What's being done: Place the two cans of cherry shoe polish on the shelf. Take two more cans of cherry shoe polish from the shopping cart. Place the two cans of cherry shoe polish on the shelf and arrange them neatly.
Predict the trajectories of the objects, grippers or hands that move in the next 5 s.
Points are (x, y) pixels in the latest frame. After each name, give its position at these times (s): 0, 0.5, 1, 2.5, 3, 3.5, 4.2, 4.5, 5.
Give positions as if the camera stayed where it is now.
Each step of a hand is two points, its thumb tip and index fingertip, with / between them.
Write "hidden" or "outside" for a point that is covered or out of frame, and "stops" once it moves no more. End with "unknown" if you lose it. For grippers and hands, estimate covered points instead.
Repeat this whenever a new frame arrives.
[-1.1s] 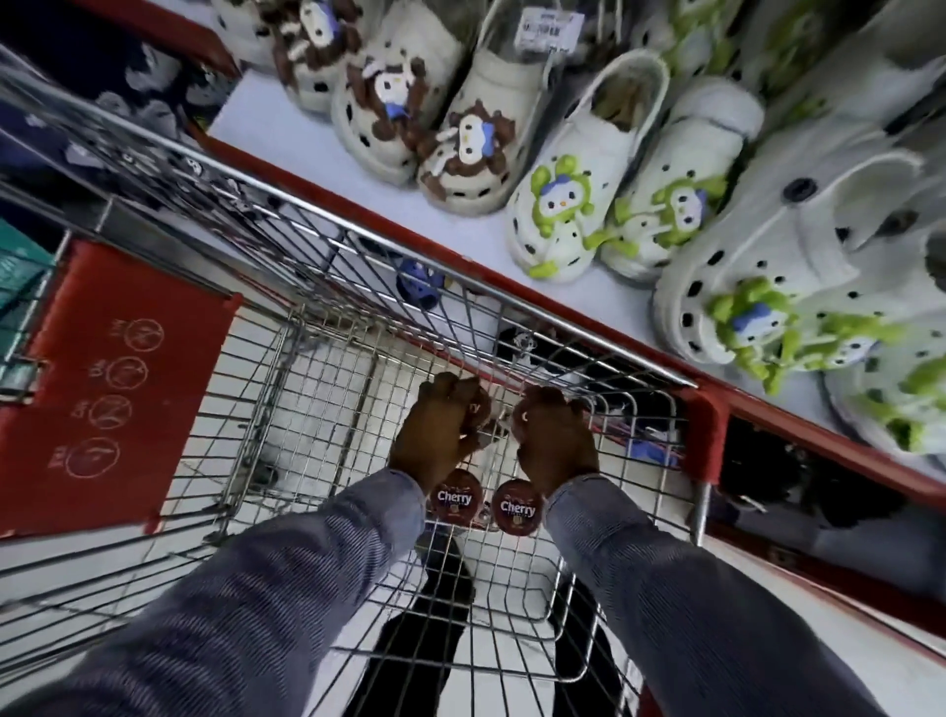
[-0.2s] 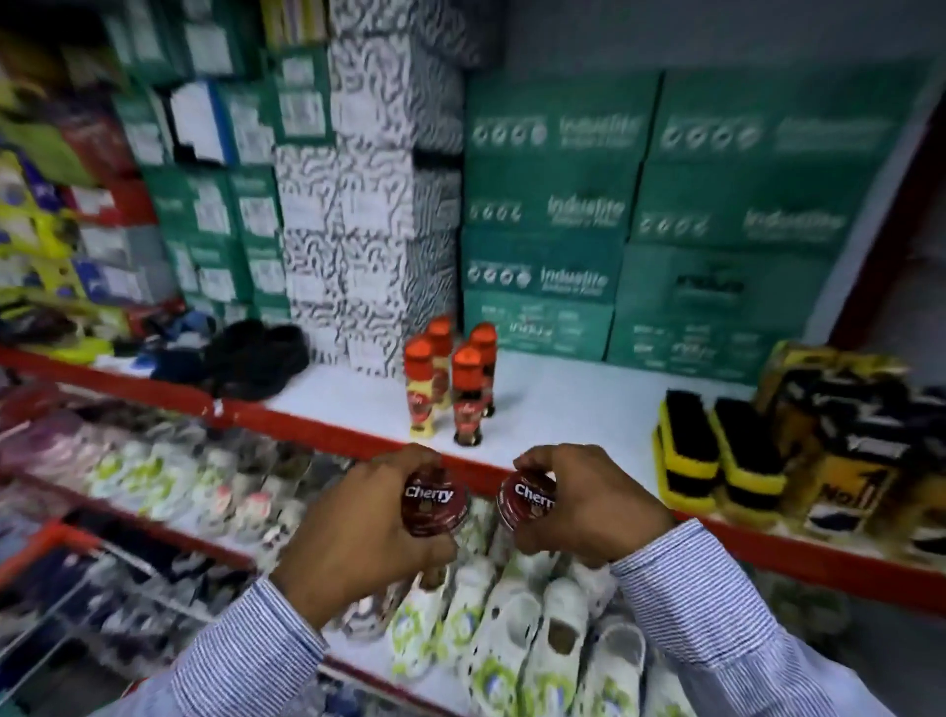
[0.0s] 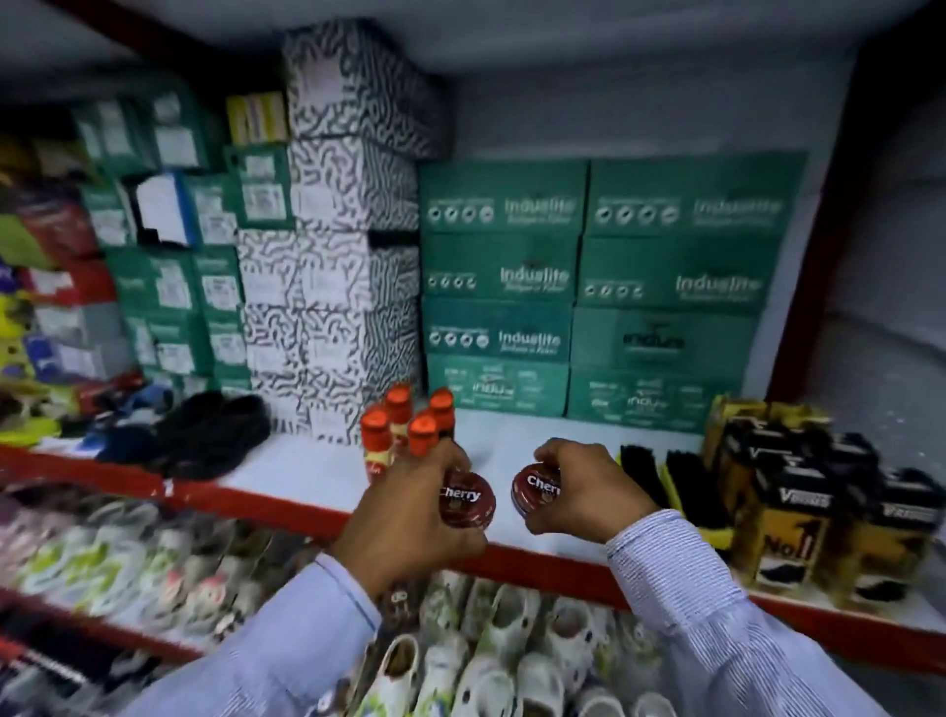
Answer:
round Cherry shoe polish tin: (464, 501) (507, 466) (506, 476) hidden hidden (502, 476) stops
round Cherry shoe polish tin: (538, 489) (554, 471) (554, 478) hidden hidden (559, 481) stops
round Cherry shoe polish tin: hidden hidden hidden hidden outside (363, 691) (496, 506) (494, 518) (497, 518)
round Cherry shoe polish tin: hidden hidden hidden hidden outside (438, 668) (553, 514) (550, 522) (553, 526)
left hand: (484, 547)/(470, 473) (517, 491)/(497, 441) (517, 495)/(503, 449) outside outside outside/(365, 697) (517, 521)/(493, 472) (506, 508)/(501, 481) (526, 477)/(505, 475)
right hand: (524, 531)/(534, 460) (541, 494)/(564, 459) (546, 495)/(565, 460) outside outside outside/(433, 665) (543, 509)/(546, 489) (543, 511)/(546, 494) (547, 483)/(546, 483)

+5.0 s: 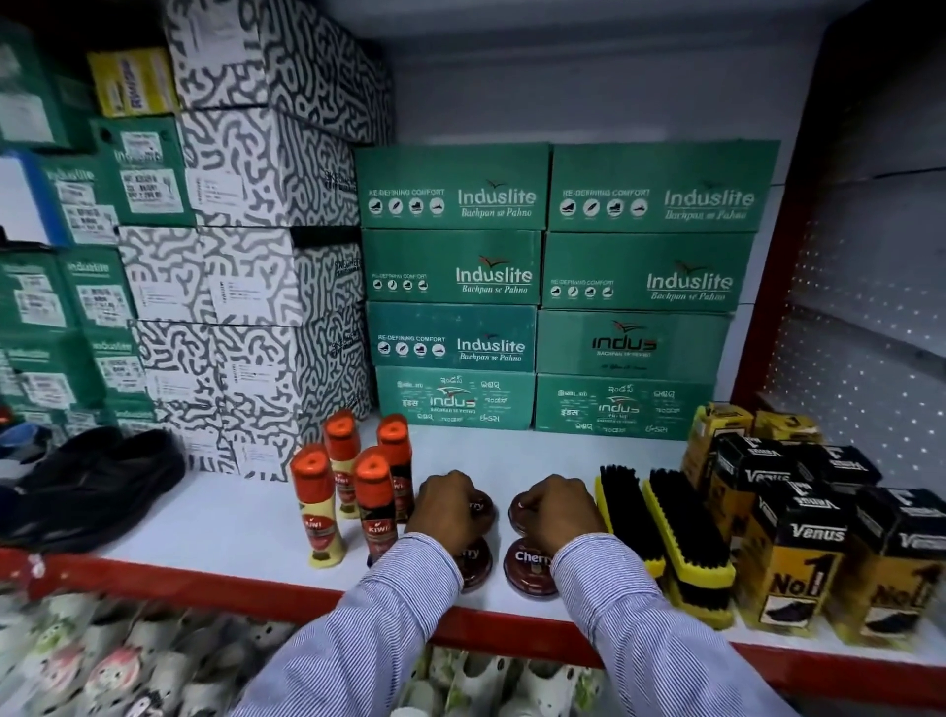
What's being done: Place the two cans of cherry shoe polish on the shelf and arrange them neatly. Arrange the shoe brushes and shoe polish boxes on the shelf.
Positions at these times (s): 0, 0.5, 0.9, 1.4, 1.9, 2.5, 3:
left hand: (498, 512)/(474, 508) (497, 511)/(473, 507) (488, 519)/(461, 515) (498, 562)/(480, 534) (496, 557)/(477, 533) (495, 565)/(493, 535) (600, 590)/(642, 515)
right hand: (523, 517)/(520, 514) (508, 510)/(511, 513) (520, 523)/(523, 517) (508, 566)/(527, 554) (510, 570)/(523, 565) (531, 550)/(531, 518) (686, 578)/(672, 505)

